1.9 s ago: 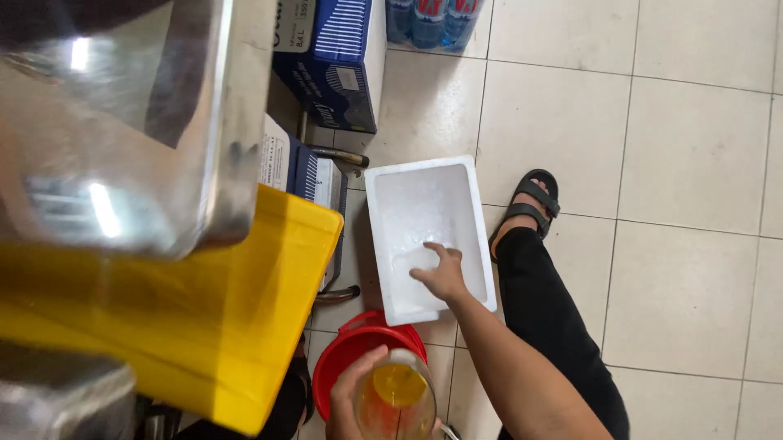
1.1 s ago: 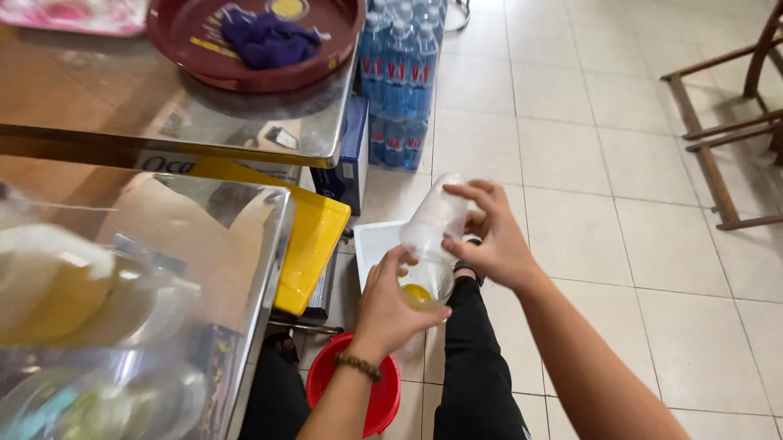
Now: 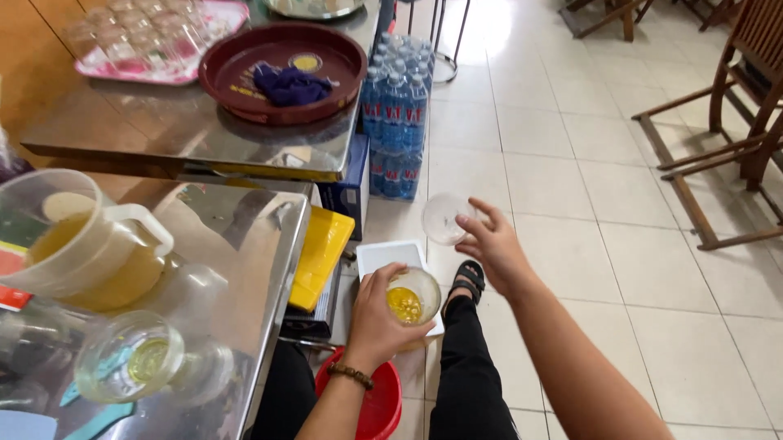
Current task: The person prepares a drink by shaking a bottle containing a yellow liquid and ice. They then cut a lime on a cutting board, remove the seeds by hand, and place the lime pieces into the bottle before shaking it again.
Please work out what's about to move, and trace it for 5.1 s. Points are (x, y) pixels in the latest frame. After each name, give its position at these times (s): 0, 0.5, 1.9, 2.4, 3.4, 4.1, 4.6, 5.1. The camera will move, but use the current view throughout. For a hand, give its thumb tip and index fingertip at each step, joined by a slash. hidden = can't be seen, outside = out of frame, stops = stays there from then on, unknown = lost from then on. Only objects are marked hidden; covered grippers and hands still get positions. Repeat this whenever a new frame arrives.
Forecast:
clear plastic shaker body with measuring marks: (410, 299) (386, 297) outside stops
yellow box lid: (318, 254) (318, 254) (318, 254) (322, 249) (393, 271) (393, 262) (375, 262) (373, 276)
left hand: (433, 324)/(405, 266) (409, 316)/(376, 263) outside (358, 380)/(346, 364) (381, 306)/(357, 303) (371, 289)/(359, 283) (346, 309)/(327, 310) (352, 328)/(335, 320)
right hand: (459, 217)/(468, 200) (431, 277)/(446, 289) (225, 321)/(221, 275) (310, 270)/(312, 271) (420, 306)/(442, 292) (406, 302)/(434, 290) (388, 301)/(405, 284) (406, 316)/(417, 301)

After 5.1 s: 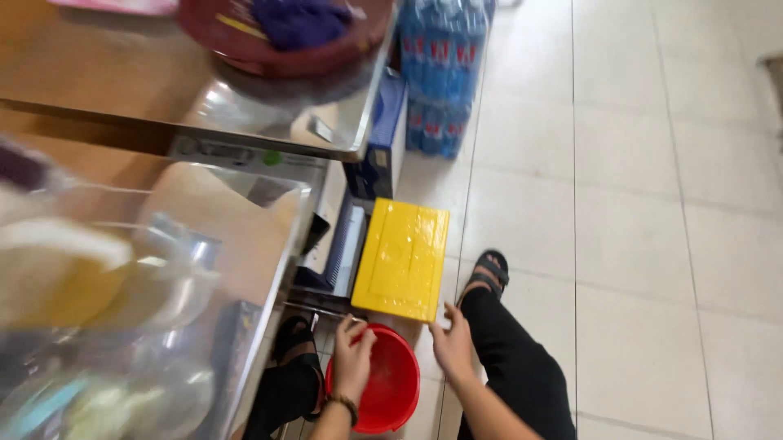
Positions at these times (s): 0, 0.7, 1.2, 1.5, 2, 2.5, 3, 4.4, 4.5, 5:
left hand: (368, 331)/(351, 316) outside outside outside outside outside outside outside outside outside
right hand: (432, 322)/(447, 303) outside/(80, 439) outside outside unknown

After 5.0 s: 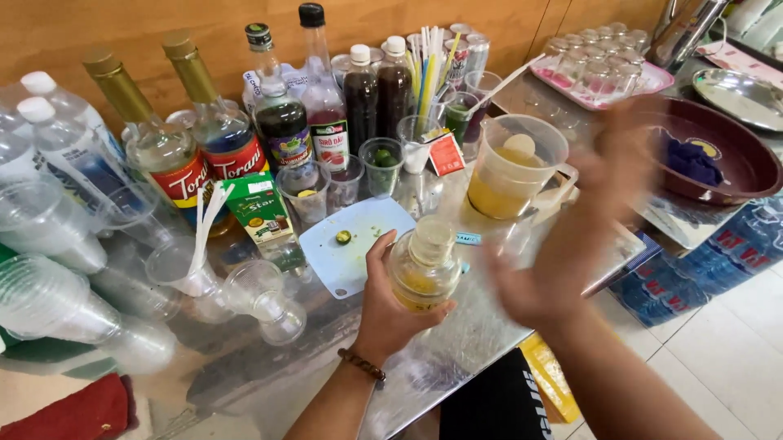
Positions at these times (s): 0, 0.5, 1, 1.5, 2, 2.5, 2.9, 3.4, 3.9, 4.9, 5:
clear plastic shaker body with measuring marks: (420, 284) (425, 290) (519, 228) (446, 249) (445, 221) (441, 219) (400, 270) (402, 283) (393, 230) (396, 280) (424, 227)
clear domed shaker lid: (428, 248) (434, 250) (619, 224) (509, 226) (499, 218) (500, 206) (444, 211) (433, 221) (450, 208) (429, 218) (473, 202)
left hand: (450, 305)/(395, 233) (453, 338)/(385, 233) (386, 281)/(351, 224) (389, 259)/(374, 218) (403, 292)/(368, 235) (380, 301)/(334, 240) (385, 301)/(355, 243) (386, 307)/(354, 247) (373, 304)/(344, 246) (385, 322)/(355, 263) (377, 316)/(349, 261)
right hand: (487, 227)/(554, 146) (404, 302)/(436, 220) (590, 204)/(639, 215) (497, 219)/(525, 217) (492, 215)/(493, 203) (497, 196)/(510, 202) (435, 210)/(458, 194) (426, 223)/(444, 202) (445, 203)/(448, 204) (425, 223)/(445, 202) (475, 194)/(488, 194)

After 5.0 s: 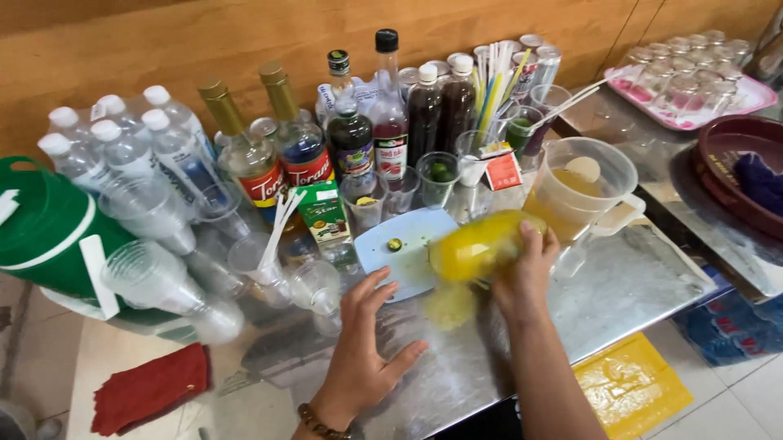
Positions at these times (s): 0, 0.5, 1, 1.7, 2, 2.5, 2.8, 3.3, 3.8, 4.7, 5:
clear plastic shaker body with measuring marks: (471, 251) (443, 280) (433, 294) (469, 242) (454, 271) (441, 312) (443, 297) (461, 231) (448, 302) (448, 249) (434, 257)
clear domed shaker lid: (524, 232) (484, 226) (461, 233) (492, 216) (472, 221) (444, 248) (452, 233) (486, 192) (457, 238) (476, 186) (444, 229)
left hand: (422, 340)/(400, 285) (416, 331)/(386, 278) (416, 325)/(388, 277) (416, 336)/(393, 287) (430, 366)/(424, 327) (445, 359)/(455, 343) (437, 355)/(445, 338) (432, 353)/(437, 333) (436, 333)/(423, 310) (421, 335)/(398, 287) (418, 322)/(386, 272)
right hand: (526, 226)/(540, 224) (475, 244)/(495, 218) (459, 241)/(470, 219) (504, 200)/(478, 202) (481, 217)/(469, 217) (448, 239)/(451, 223) (455, 229)/(460, 215) (489, 180)/(493, 180) (453, 238)/(453, 217) (458, 203)/(481, 160) (439, 285)/(439, 215)

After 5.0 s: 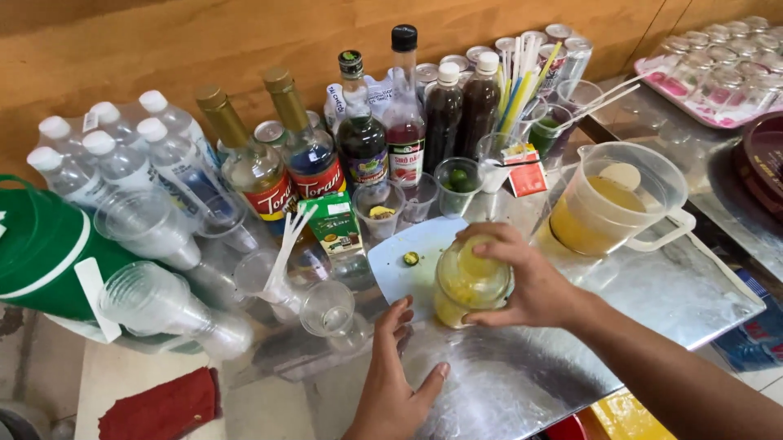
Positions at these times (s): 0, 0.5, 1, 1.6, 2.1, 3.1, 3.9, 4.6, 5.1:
clear plastic shaker body with measuring marks: (465, 293) (463, 304) (448, 258) (373, 253) (354, 242) (471, 268) (454, 277) (484, 313) (452, 305)
clear domed shaker lid: (477, 262) (474, 268) (444, 157) (345, 63) (309, 18) (386, 313) (388, 330) (426, 356) (398, 366)
left hand: (444, 360)/(407, 301) (478, 342)/(431, 264) (471, 258)/(464, 194) (319, 211)/(432, 145) (254, 162)/(418, 92) (411, 306)/(386, 271) (408, 349)/(382, 321) (429, 368)/(419, 346) (392, 378)/(385, 357)
right hand: (469, 323)/(473, 248) (461, 303)/(446, 238) (404, 154)/(445, 150) outside/(335, 29) outside (514, 251)/(517, 239) (480, 251)/(476, 247) (514, 293)/(493, 294) (476, 308)/(483, 278)

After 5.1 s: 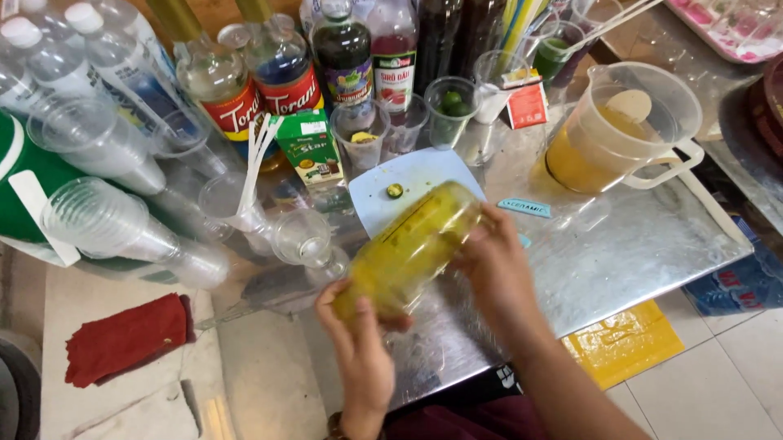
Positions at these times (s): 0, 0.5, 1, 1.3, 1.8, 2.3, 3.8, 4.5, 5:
clear plastic shaker body with measuring marks: (428, 232) (468, 231) (459, 227) (460, 234) (413, 210) (317, 93) (206, 274) stops
clear domed shaker lid: (367, 291) (403, 291) (401, 292) (389, 281) (363, 125) outside (139, 250) stops
teal-handled knife: (505, 248) (505, 248) (505, 248) (505, 248) (505, 248) (505, 248) (456, 207) (370, 240) (403, 205)
small cut lime piece: (394, 191) (394, 191) (394, 191) (394, 191) (394, 191) (394, 191) (394, 191) (340, 220) (335, 213)
left hand: (360, 301)/(355, 283) (417, 305)/(388, 269) (390, 292)/(394, 270) (376, 288)/(373, 261) (416, 227)/(364, 100) (302, 3)/outside (162, 317)/(67, 300) outside/(314, 432) (403, 269)/(408, 252)
right hand: (453, 234)/(464, 206) (514, 222)/(498, 216) (512, 205)/(449, 203) (497, 219)/(444, 216) (472, 203)/(378, 219) (440, 242)/(402, 247) (487, 222)/(476, 206) (380, 230)/(385, 224) (401, 217)/(398, 191)

